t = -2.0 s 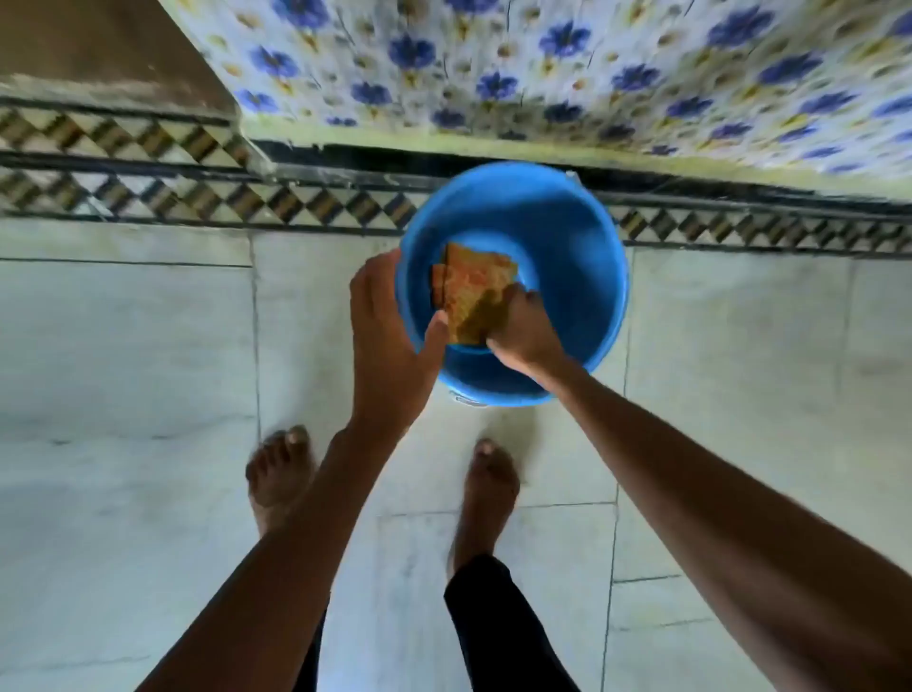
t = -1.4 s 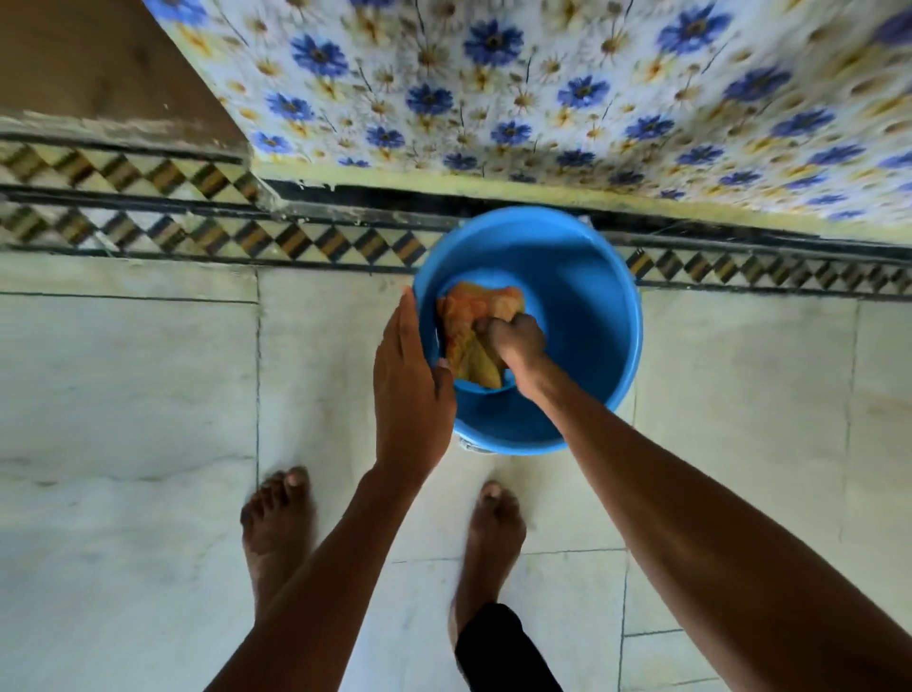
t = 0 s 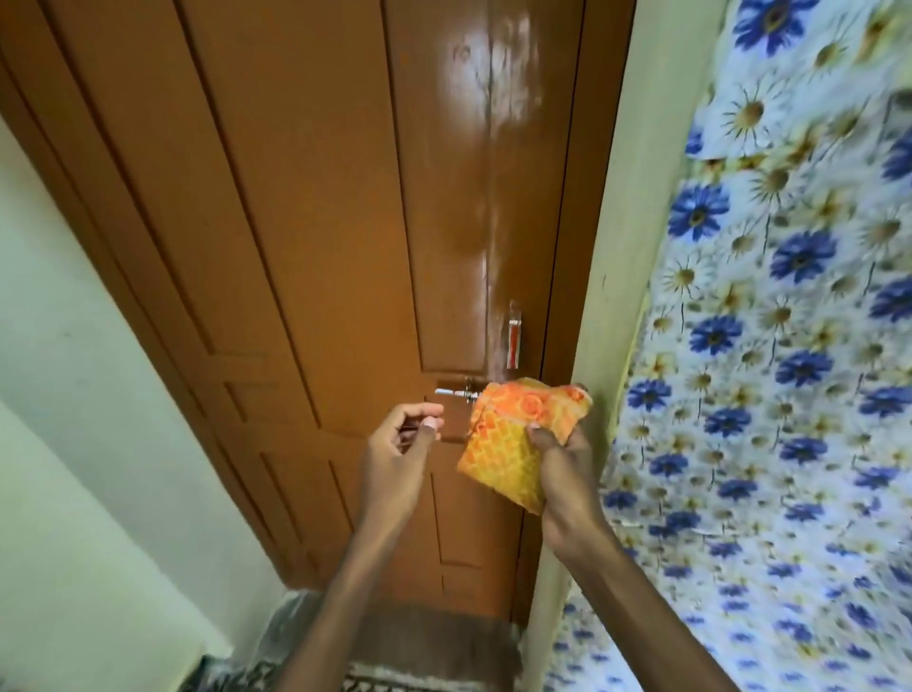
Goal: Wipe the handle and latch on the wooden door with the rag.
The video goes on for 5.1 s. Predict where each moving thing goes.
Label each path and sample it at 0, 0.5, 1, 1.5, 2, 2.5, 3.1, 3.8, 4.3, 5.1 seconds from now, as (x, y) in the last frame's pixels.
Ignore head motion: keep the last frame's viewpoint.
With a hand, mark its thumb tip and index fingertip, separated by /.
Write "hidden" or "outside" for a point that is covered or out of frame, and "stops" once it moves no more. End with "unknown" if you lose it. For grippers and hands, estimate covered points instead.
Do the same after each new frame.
orange and yellow rag: (519, 435) (536, 335) (502, 341) (508, 354) (495, 373) (508, 418) (493, 396) (495, 399) (506, 400) (494, 387)
left hand: (431, 421)/(443, 413) (455, 319)/(458, 291) (451, 308)/(460, 277) stops
right hand: (534, 421)/(553, 398) (523, 350)/(545, 316) (489, 376)/(500, 332) (500, 380)/(511, 340) (485, 385)/(501, 374) (534, 413)/(533, 399) (503, 391)/(501, 384) (502, 397)/(504, 388) (508, 389)/(516, 393) (504, 382)/(505, 383)

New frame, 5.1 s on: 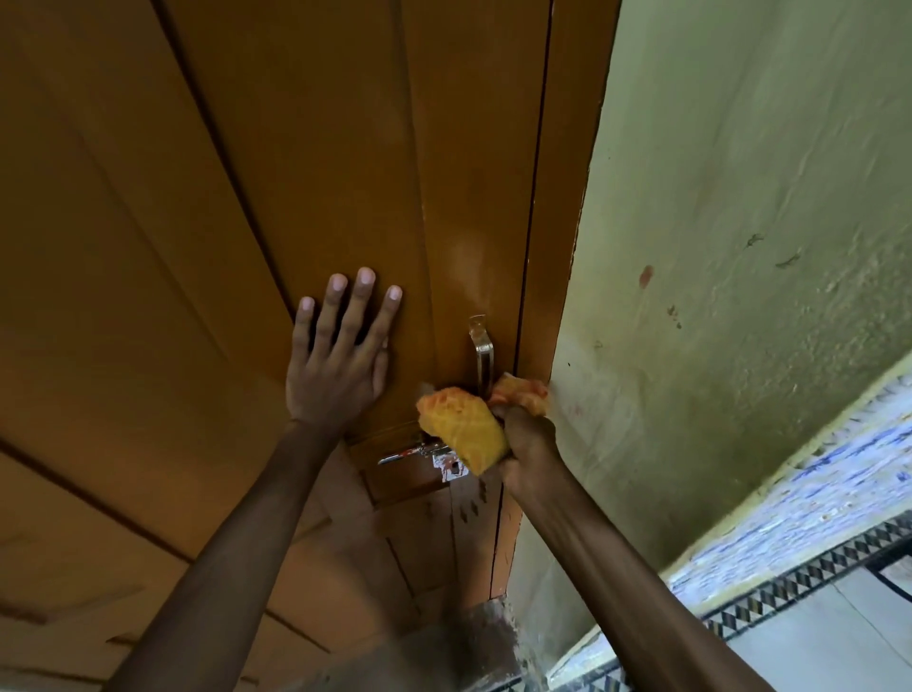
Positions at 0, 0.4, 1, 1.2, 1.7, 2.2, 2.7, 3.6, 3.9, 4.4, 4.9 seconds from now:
orange and yellow rag: (475, 421) (523, 390) (509, 387) (498, 397) (498, 379) (500, 391) (497, 388) (505, 406) (499, 400) (514, 471) (455, 448)
right hand: (488, 411)/(484, 409) (510, 361)/(500, 362) (525, 403)/(494, 369) (486, 361)/(472, 370) (493, 370)/(501, 379) (498, 396)/(504, 382) (500, 396)/(509, 384) (494, 390)/(488, 371) (500, 360)/(480, 369) (537, 449)/(525, 444) (465, 446)/(477, 429)

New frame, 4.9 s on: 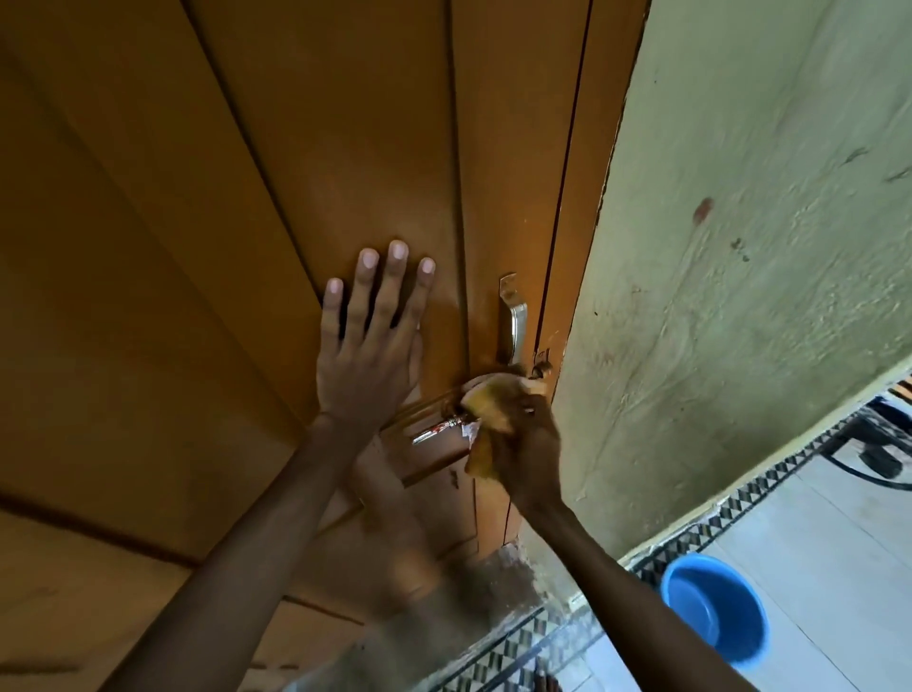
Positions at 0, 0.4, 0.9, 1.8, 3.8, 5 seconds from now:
orange and yellow rag: (492, 414) (480, 430) (488, 473) (486, 415) (451, 439) (430, 452)
left hand: (411, 314)/(419, 262) (415, 313)/(423, 258) (400, 339)/(417, 283) (397, 340)/(415, 284) (402, 342)/(422, 290) (382, 347)/(412, 291)
right hand: (503, 410)/(510, 391) (481, 434)/(479, 406) (498, 451)/(500, 438) (478, 466)/(464, 414) (448, 444)/(451, 420) (422, 437)/(426, 433)

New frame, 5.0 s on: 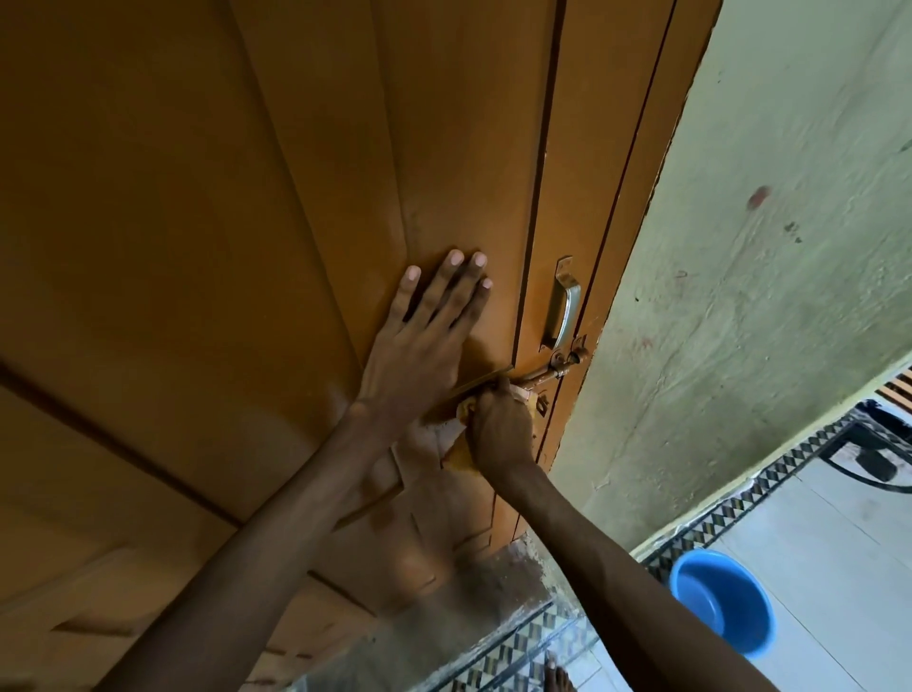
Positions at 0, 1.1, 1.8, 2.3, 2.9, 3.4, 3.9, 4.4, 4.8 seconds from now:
orange and yellow rag: (477, 428) (503, 429) (504, 443) (608, 469) (595, 433) (533, 439) (541, 437) (564, 445) (567, 453)
metal sliding door latch: (539, 378) (539, 378) (539, 378) (527, 398) (537, 409) (531, 410) (536, 413) (523, 403) (525, 406)
left hand: (451, 321)/(484, 268) (468, 325)/(488, 276) (469, 329)/(486, 279) (476, 428)/(470, 411) (459, 446)/(466, 431) (470, 437)/(469, 429) (464, 438)/(471, 425) (462, 431)/(468, 418) (463, 445)/(468, 421)
right hand: (469, 414)/(473, 411) (525, 410)/(512, 405) (528, 416)/(515, 423) (619, 442)/(591, 440) (600, 412)/(582, 416) (579, 385)/(537, 403) (553, 389)/(530, 405) (543, 408)/(533, 426) (550, 429)/(538, 434)

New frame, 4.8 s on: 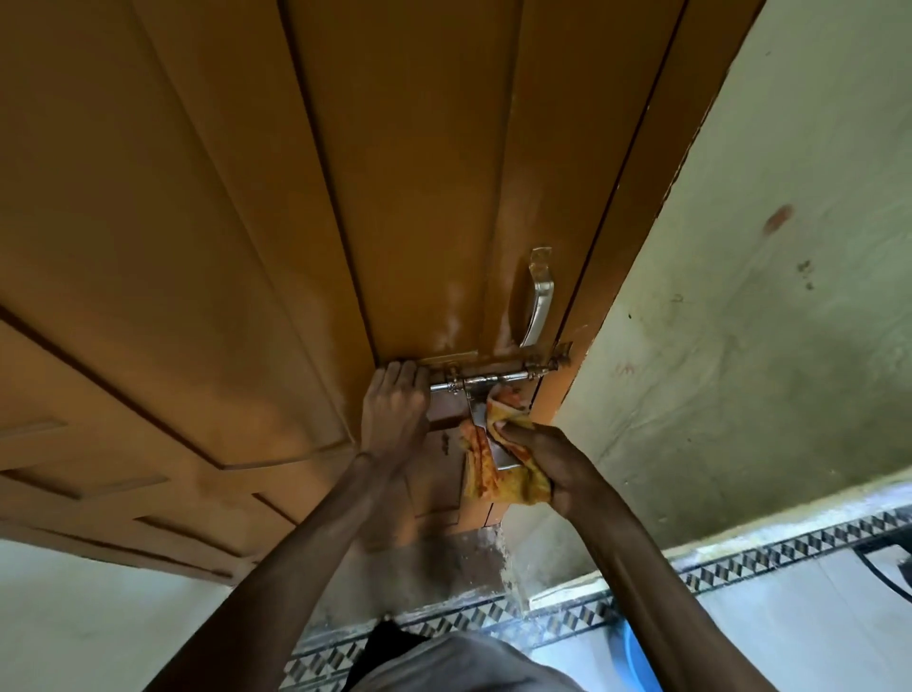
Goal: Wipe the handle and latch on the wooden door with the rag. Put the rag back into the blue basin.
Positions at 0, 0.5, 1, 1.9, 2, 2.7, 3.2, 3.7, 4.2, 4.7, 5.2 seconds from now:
orange and yellow rag: (504, 457) (521, 463) (566, 473) (514, 392) (562, 346) (557, 345) (598, 654) outside outside outside (649, 639)
left hand: (399, 417)/(413, 396) (398, 432)/(412, 397) (400, 417)/(411, 391) (405, 412)/(414, 389) (420, 384)/(419, 368) (423, 279)/(415, 202) (528, 540)/(539, 566) outside outside outside (626, 651)/(618, 643)
right hand: (491, 428)/(484, 429) (507, 448)/(500, 440) (576, 437)/(566, 444) (514, 389)/(514, 375) (558, 340)/(580, 314) (543, 325)/(567, 303) (704, 578)/(590, 572) outside outside outside (661, 654)/(656, 647)

